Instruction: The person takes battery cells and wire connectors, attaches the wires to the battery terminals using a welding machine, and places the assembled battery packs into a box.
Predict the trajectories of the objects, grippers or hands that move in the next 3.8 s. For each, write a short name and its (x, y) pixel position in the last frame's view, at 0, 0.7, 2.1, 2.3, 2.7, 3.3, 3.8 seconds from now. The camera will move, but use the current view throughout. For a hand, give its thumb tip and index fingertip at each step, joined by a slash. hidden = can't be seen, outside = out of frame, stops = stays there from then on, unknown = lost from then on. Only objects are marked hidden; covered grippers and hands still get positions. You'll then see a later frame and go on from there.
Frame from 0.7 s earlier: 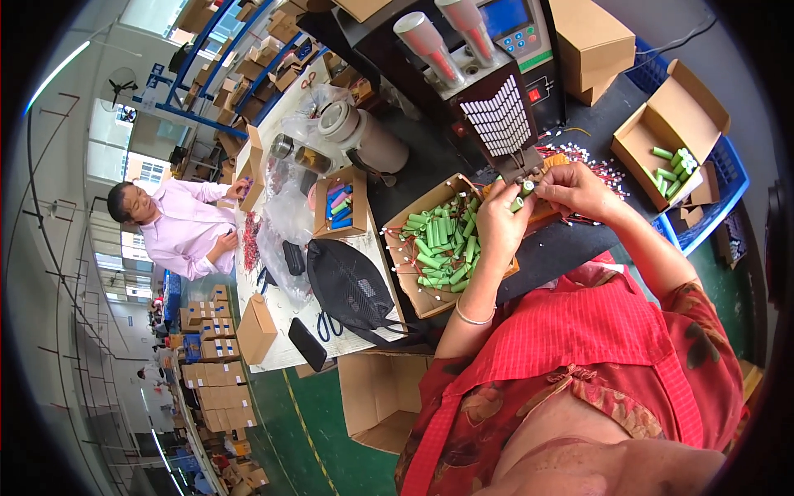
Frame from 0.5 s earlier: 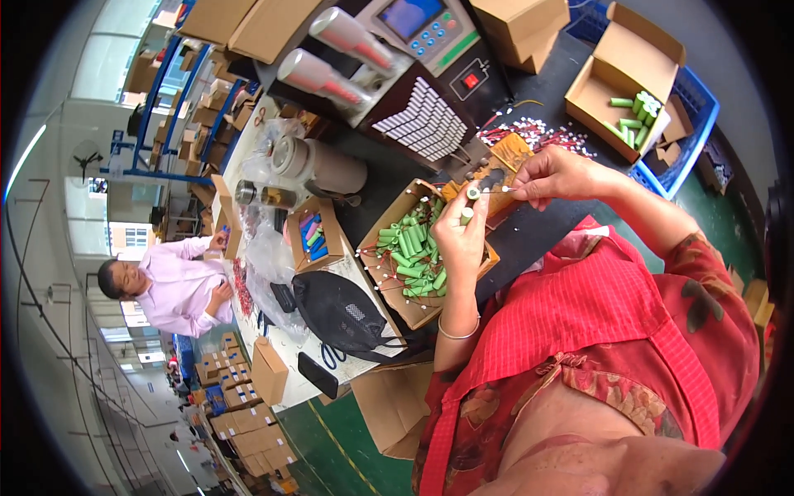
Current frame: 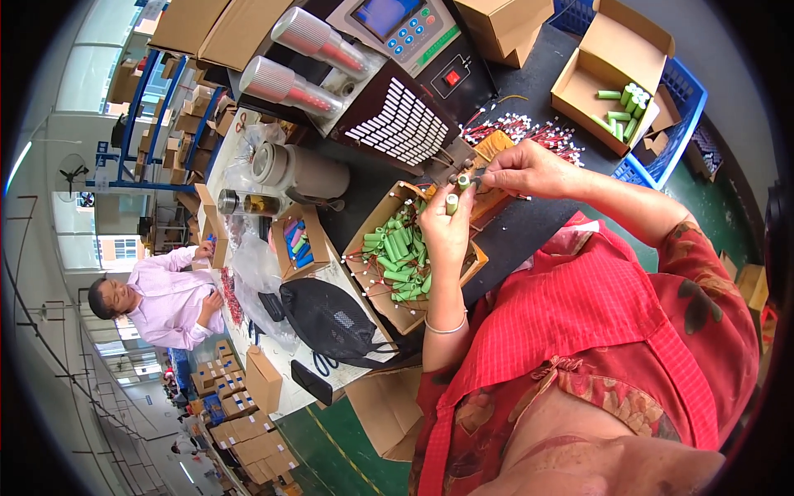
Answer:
green battery cell: (452, 205) (388, 237) (480, 214) (471, 202) (467, 180) (472, 196) (466, 180)
red and black wire with white connector: hidden hidden (507, 215) (496, 195) (480, 174) (500, 200) (479, 174)
left hand: (469, 189)/(464, 187) (401, 220)/(371, 209) (495, 213)/(485, 196) (487, 200)/(474, 185) (473, 185)/(464, 178) (473, 207)/(463, 193) (469, 187)/(462, 174)
right hand: (486, 181)/(494, 191) (529, 118)/(522, 116) (524, 227)/(514, 218) (502, 197)/(503, 203) (485, 176)/(494, 187) (507, 199)/(507, 205) (481, 177)/(488, 188)

